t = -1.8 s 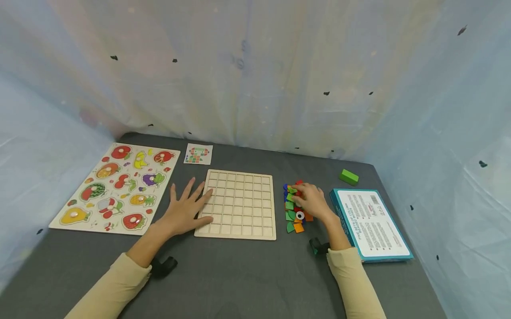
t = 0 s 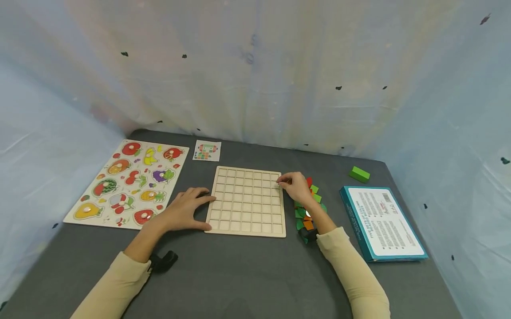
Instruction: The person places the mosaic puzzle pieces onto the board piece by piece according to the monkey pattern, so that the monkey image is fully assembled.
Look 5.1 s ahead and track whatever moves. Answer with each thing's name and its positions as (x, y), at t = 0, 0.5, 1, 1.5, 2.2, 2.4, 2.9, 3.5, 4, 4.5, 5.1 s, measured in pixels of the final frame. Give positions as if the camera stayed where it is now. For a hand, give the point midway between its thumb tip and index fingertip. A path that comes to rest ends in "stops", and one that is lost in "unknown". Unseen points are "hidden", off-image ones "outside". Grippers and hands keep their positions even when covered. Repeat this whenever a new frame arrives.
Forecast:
right hand: (275, 183) (271, 190) (274, 191) (270, 203) (296, 190) (311, 193) (316, 198) (316, 199) (317, 203) (313, 210) (315, 213)

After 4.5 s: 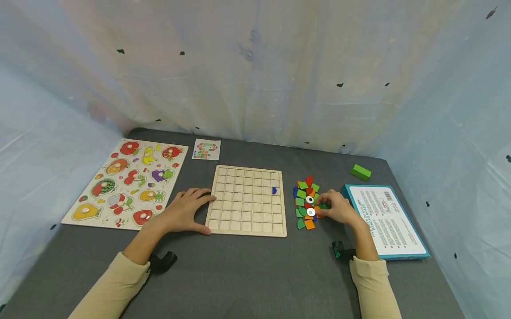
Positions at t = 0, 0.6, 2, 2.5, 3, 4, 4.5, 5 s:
orange square tile: (318, 210) (319, 211) (266, 186) stops
red quarter-circle tile: (309, 191) (309, 191) (309, 191) (309, 191) (309, 191) (310, 190) (312, 187) (289, 172)
right hand: (314, 209) (316, 212) (265, 185) (264, 188) (271, 195) (307, 192) (309, 187) (284, 174)

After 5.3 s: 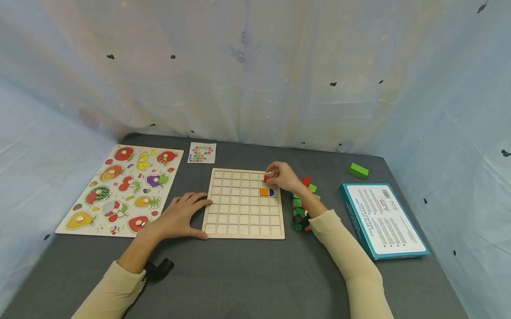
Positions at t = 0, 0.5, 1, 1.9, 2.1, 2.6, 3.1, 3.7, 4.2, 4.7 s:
red quarter-circle tile: (306, 207) (306, 207) (306, 207) (306, 207) (306, 207) (306, 207) (307, 206) (275, 199) (264, 201) (263, 201)
right hand: (264, 178) (260, 182) (259, 181) (279, 179) (293, 191) (303, 208) (303, 209) (273, 198) (264, 198) (258, 217)

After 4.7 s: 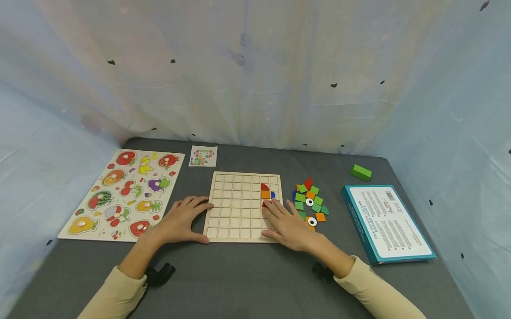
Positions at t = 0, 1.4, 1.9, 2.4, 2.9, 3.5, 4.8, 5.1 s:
green square tile: (316, 207) (317, 208) (315, 209) (265, 201) (256, 203) stops
right hand: (259, 220) (310, 209) (309, 208) (263, 200) (253, 200) (250, 218) (298, 200) (317, 204)

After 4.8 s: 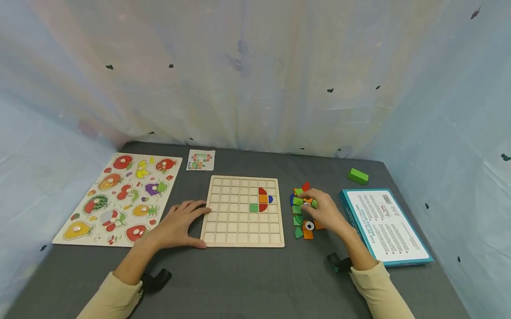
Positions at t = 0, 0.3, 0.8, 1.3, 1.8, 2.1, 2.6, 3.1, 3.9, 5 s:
round white eye tile: (307, 206) (307, 206) (307, 206) (307, 206) (309, 208) (302, 196) (268, 190) (253, 196) stops
right hand: (296, 204) (315, 208) (317, 211) (305, 207) (304, 208) (296, 197) (263, 190) (248, 196) (252, 204) (294, 202)

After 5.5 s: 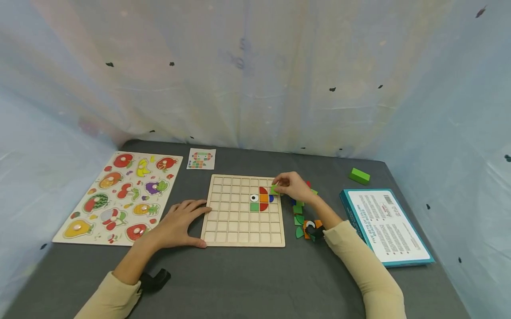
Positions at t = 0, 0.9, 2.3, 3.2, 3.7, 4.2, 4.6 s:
light green square tile: (274, 190) (254, 190) stops
light green square tile: (317, 204) (317, 204) (284, 185) (244, 188) stops
right hand: (271, 188) (264, 185) (279, 184) (238, 188) (260, 187) (300, 191) (298, 192)

